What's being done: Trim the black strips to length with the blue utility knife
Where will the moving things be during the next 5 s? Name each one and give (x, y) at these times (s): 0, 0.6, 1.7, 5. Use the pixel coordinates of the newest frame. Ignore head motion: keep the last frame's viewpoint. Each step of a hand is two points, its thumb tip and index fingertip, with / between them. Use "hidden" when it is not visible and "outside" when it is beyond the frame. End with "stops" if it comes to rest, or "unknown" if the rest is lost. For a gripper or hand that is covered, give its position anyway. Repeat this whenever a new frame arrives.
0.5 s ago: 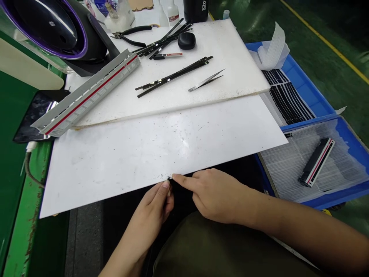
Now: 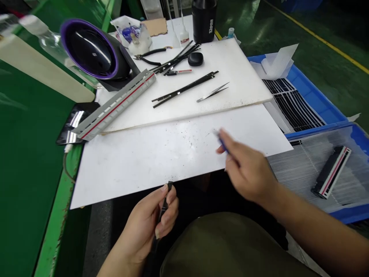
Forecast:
blue utility knife: (223, 144) (230, 134) stops
gray plastic housing with red stripe: (117, 105) (117, 105) (95, 130) (180, 136)
thin black strip: (161, 217) (169, 219) (204, 134) hidden
left hand: (171, 185)/(171, 204) (178, 183)/(189, 204) (56, 173)/(67, 160) unknown
right hand: (228, 159)/(213, 133) (202, 160)/(190, 152) (271, 94)/(266, 96) (207, 125)/(197, 121)

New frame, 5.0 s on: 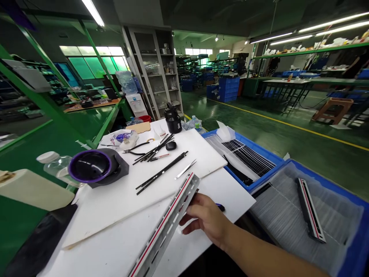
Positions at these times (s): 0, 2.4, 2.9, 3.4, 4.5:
blue utility knife: (220, 207) (220, 207) (220, 207) (220, 207) (208, 197)
gray plastic housing with red stripe: (166, 225) hidden hidden (113, 201) (112, 202)
thin black strip: (161, 172) (161, 172) (161, 172) (161, 172) (154, 178)

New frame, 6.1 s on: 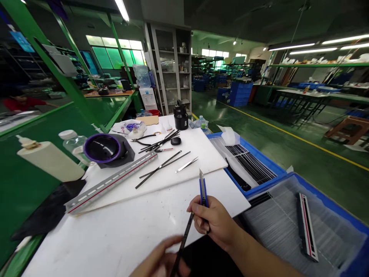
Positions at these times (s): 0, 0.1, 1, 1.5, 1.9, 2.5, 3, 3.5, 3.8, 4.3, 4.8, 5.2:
blue utility knife: (204, 194) (198, 201) (182, 263) (181, 263) (171, 262) (172, 261) (171, 262) (186, 261) stops
thin black strip: (183, 242) (172, 256) outside outside outside (160, 272) (160, 272) (161, 271) (161, 270) outside outside outside
right hand: (191, 205)/(190, 212) (184, 213)/(183, 222) (188, 272)/outside (190, 274)/(174, 269) (193, 276)/(170, 255) (194, 274)/(169, 255) (193, 275)/(169, 256) outside/(167, 257) outside/(169, 257) outside/(170, 257) outside/(172, 257) outside/(169, 256)

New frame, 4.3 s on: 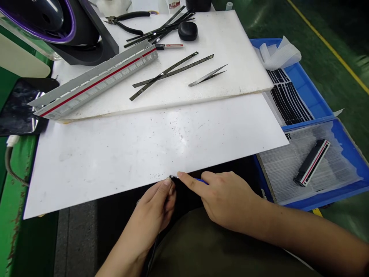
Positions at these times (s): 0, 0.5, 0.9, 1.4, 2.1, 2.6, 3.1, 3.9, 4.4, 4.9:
blue utility knife: (200, 181) (201, 182) (199, 181) (198, 182) (199, 182) (199, 180) (199, 180) (199, 188) (176, 180) (176, 179)
right hand: (206, 192)/(179, 174) (206, 192)/(181, 174) (204, 191)/(178, 173) (206, 193)/(180, 174) (206, 193)/(180, 174) (204, 190)/(179, 173) (205, 191)/(179, 173) (205, 202)/(179, 177) (194, 208)/(177, 180) (196, 204)/(179, 178)

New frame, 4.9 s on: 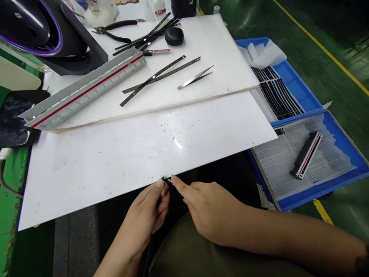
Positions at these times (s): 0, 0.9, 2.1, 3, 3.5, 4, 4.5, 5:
blue utility knife: (170, 181) (191, 183) (167, 180) stops
thin black strip: (150, 242) (146, 244) (160, 182) stops
right hand: (190, 203)/(172, 179) (199, 195)/(171, 176) (191, 190)/(168, 176) (193, 191)/(169, 176) stops

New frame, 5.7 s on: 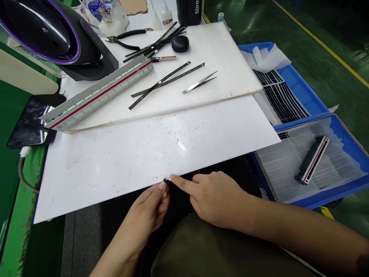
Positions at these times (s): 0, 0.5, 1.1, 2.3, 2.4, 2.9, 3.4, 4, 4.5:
blue utility knife: (170, 180) (193, 185) (171, 180) (170, 181) (193, 184) (170, 180) (193, 183) (173, 178) (168, 179)
thin black strip: (165, 182) (165, 182) (164, 183) (165, 184) (164, 183) (165, 182) (164, 182) (156, 216) (154, 215)
left hand: (168, 181)/(164, 204) (169, 181)/(165, 201) (165, 182)/(161, 202) (166, 182)/(161, 202) (166, 182)/(161, 202) (167, 182)/(163, 202) (166, 182)/(163, 202) (162, 186)/(170, 200) (163, 182)/(165, 200)

